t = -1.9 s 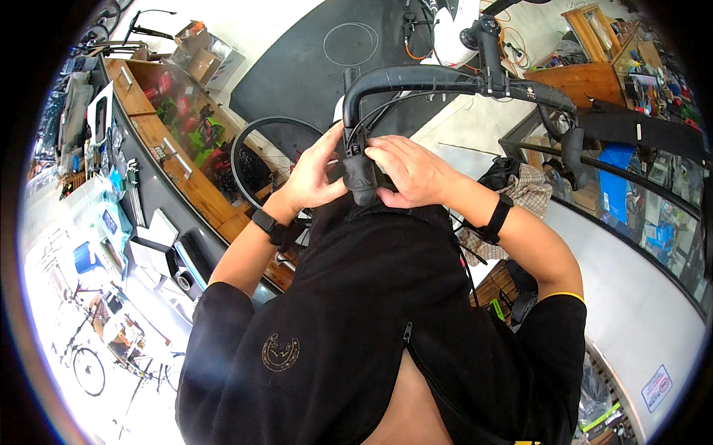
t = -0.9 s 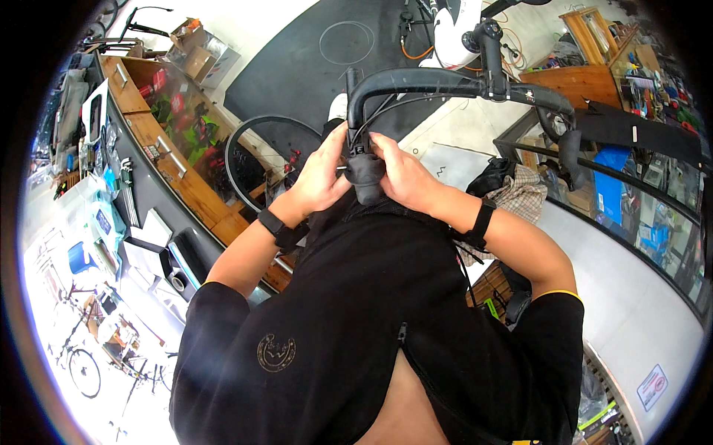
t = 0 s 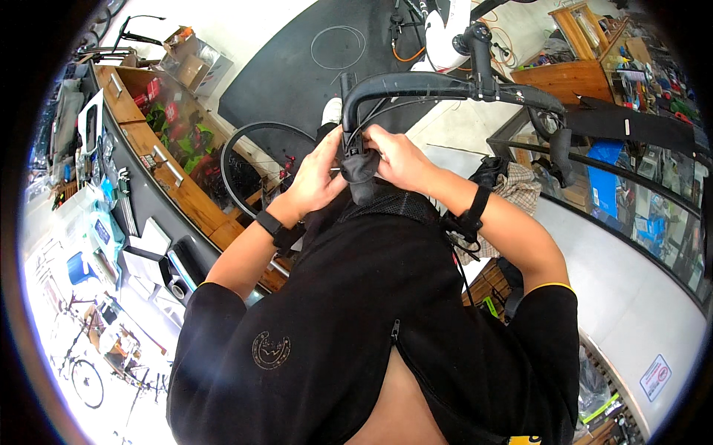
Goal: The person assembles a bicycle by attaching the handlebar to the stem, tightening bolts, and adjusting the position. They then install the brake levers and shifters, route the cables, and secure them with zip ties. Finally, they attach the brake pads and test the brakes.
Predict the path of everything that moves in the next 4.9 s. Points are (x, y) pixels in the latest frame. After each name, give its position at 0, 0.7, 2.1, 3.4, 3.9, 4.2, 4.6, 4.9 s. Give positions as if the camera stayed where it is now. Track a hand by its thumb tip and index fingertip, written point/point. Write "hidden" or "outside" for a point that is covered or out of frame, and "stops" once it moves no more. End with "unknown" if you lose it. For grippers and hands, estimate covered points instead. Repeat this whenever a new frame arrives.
black and white road bicycle with drop handlebar: (451, 47) (459, 47) (461, 50) (466, 49) (469, 48) (468, 48) (471, 52) (473, 51)
small silver hex key: (335, 169) hidden hidden (335, 154) (339, 147) (338, 148) (340, 149) hidden
left hand: (350, 171)/(345, 125) (354, 172)/(357, 119) (351, 172)/(349, 110) (344, 159)/(347, 107) (348, 147)/(353, 106) (354, 151)/(359, 111) (354, 149)/(361, 116) (349, 138)/(362, 117)
right hand: (378, 159)/(363, 138) (384, 169)/(365, 146) (386, 167)/(374, 136) (371, 157)/(365, 116) (380, 151)/(371, 119) (387, 153)/(378, 133) (379, 124)/(383, 121) (384, 124)/(386, 116)

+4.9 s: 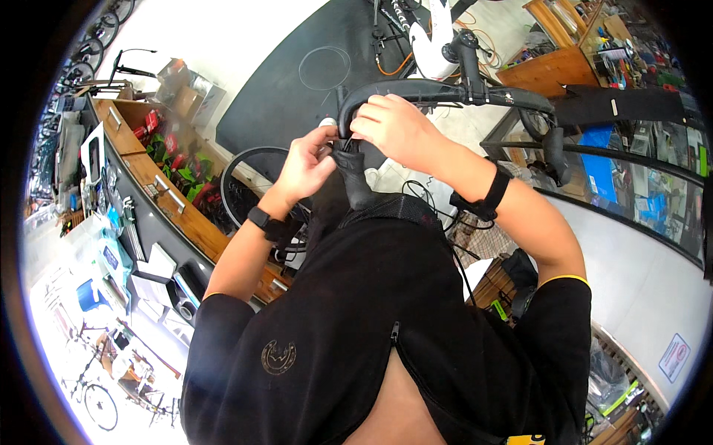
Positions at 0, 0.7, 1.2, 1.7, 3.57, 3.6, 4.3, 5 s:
black and white road bicycle with drop handlebar: (439, 56) (443, 54) (444, 54) (445, 53) (448, 54) (448, 52) (449, 47) (445, 43)
left hand: (332, 156)/(343, 134) (328, 147)/(343, 138) (335, 152)/(351, 138) (354, 149)/(359, 138) (341, 104)/(339, 106) (342, 104)/(339, 106) (348, 95)/(340, 106) (344, 95)/(331, 106)
right hand: (361, 138)/(362, 130) (347, 167)/(371, 156) (362, 147)/(376, 143) (370, 124)/(376, 137) (543, 173)/(548, 163) (544, 173)/(552, 161) (415, 109)/(415, 101) (411, 95)/(417, 76)

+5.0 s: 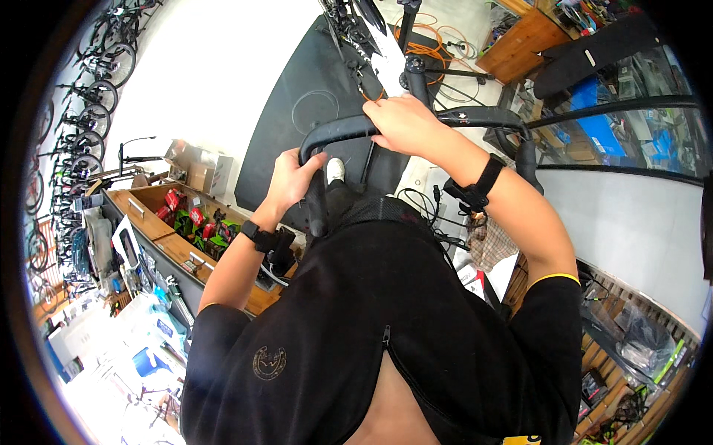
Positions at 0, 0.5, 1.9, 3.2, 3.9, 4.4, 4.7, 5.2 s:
black and white road bicycle with drop handlebar: (392, 73) (392, 74) (390, 72) (398, 67) (393, 73) (396, 72) (398, 74) (409, 85)
left hand: (323, 155)/(316, 168) (323, 146)/(306, 155) (317, 163)/(294, 165) (307, 164)/(297, 156) (307, 159)/(284, 148) (317, 168)/(304, 159) (327, 180)/(324, 173) (381, 240)/(372, 220)
right hand: (380, 135)/(378, 116) (374, 132)/(379, 117) (382, 134)/(378, 109) (492, 154)/(493, 163) (495, 166)/(499, 167) (503, 156)/(508, 159) (533, 156)/(547, 142) (417, 274)/(422, 239)

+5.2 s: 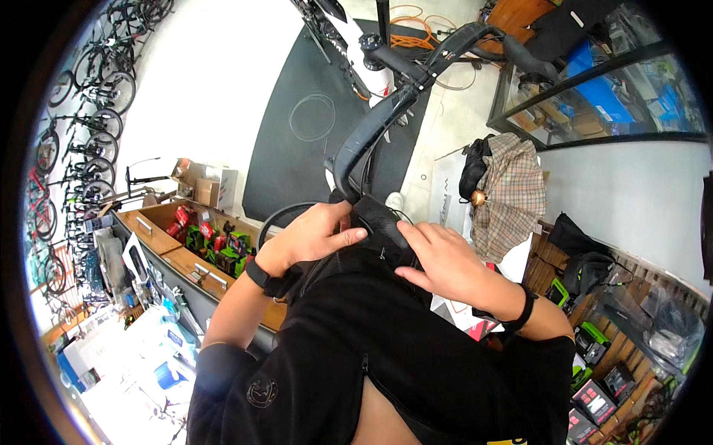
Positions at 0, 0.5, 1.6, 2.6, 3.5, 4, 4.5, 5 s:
black and white road bicycle with drop handlebar: (370, 65) (358, 49) (354, 52) (397, 74) (358, 52) (366, 55) (353, 46) (350, 44)
left hand: (362, 233)/(353, 213) (291, 175)/(293, 159) (231, 113)/(239, 106) (225, 72)/(227, 72) (232, 86)/(236, 85) (268, 96)/(288, 94) (319, 155)/(322, 150) (327, 153)/(331, 156)
right hand: (404, 268)/(405, 227) (387, 255)/(391, 228) (288, 227)/(331, 247) (385, 264)/(379, 270) (404, 203)/(424, 211) (350, 188)/(348, 200) (320, 179)/(327, 189) (328, 184)/(339, 185)

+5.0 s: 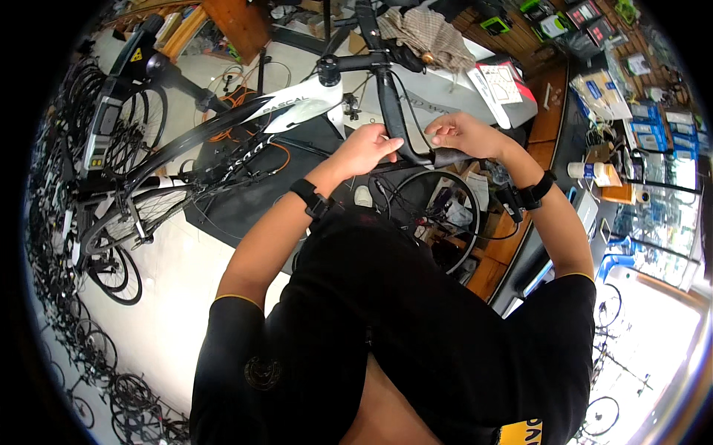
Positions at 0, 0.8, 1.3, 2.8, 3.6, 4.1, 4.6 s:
black and white road bicycle with drop handlebar: (292, 107) (291, 108) (288, 108) (305, 133) (307, 127) (285, 113) (276, 112)
left hand: (400, 143)/(398, 146) (404, 145)/(404, 146) (407, 144)/(398, 136) (283, 125)/(286, 107) (291, 109)/(287, 90) (305, 108)/(297, 95) (271, 166)/(264, 152)
right hand: (432, 142)/(429, 138) (417, 151)/(418, 151) (417, 156)/(423, 125) (458, 162)/(461, 130) (451, 158)/(463, 132) (435, 156)/(453, 113) (429, 161)/(440, 118)

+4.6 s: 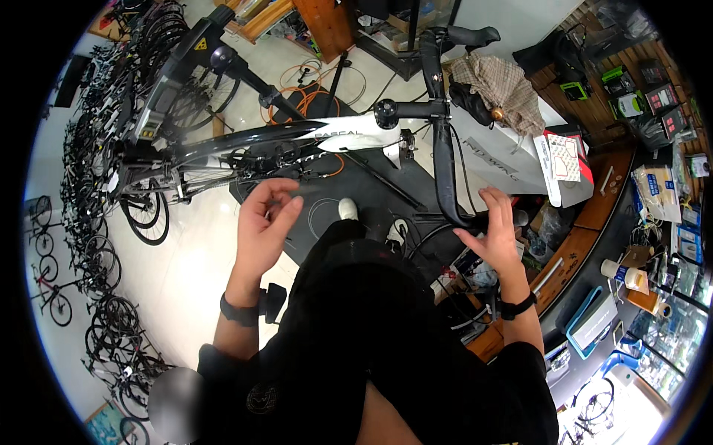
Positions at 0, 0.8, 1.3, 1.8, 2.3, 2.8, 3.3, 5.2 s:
black and white road bicycle with drop handlebar: (329, 136) (291, 145) (260, 153) (260, 153) (260, 147) (270, 142) stops
small silver hex key: (271, 209) (190, 278) (183, 256) (248, 197) (280, 139) (299, 125) (304, 127) (297, 130)
left hand: (302, 203)/(299, 187) (204, 274)/(205, 263) (173, 266)/(175, 255) (145, 167)/(150, 158) (174, 146)/(182, 138) (177, 154)/(184, 145) (174, 152)/(181, 149) (174, 148)/(174, 147)
right hand: (461, 230)/(484, 191) (383, 256)/(400, 227) (203, 275)/(206, 264) (243, 207)/(255, 204) (258, 138)/(294, 148) (281, 122)/(312, 140) (284, 122)/(314, 140) (278, 124)/(311, 142)

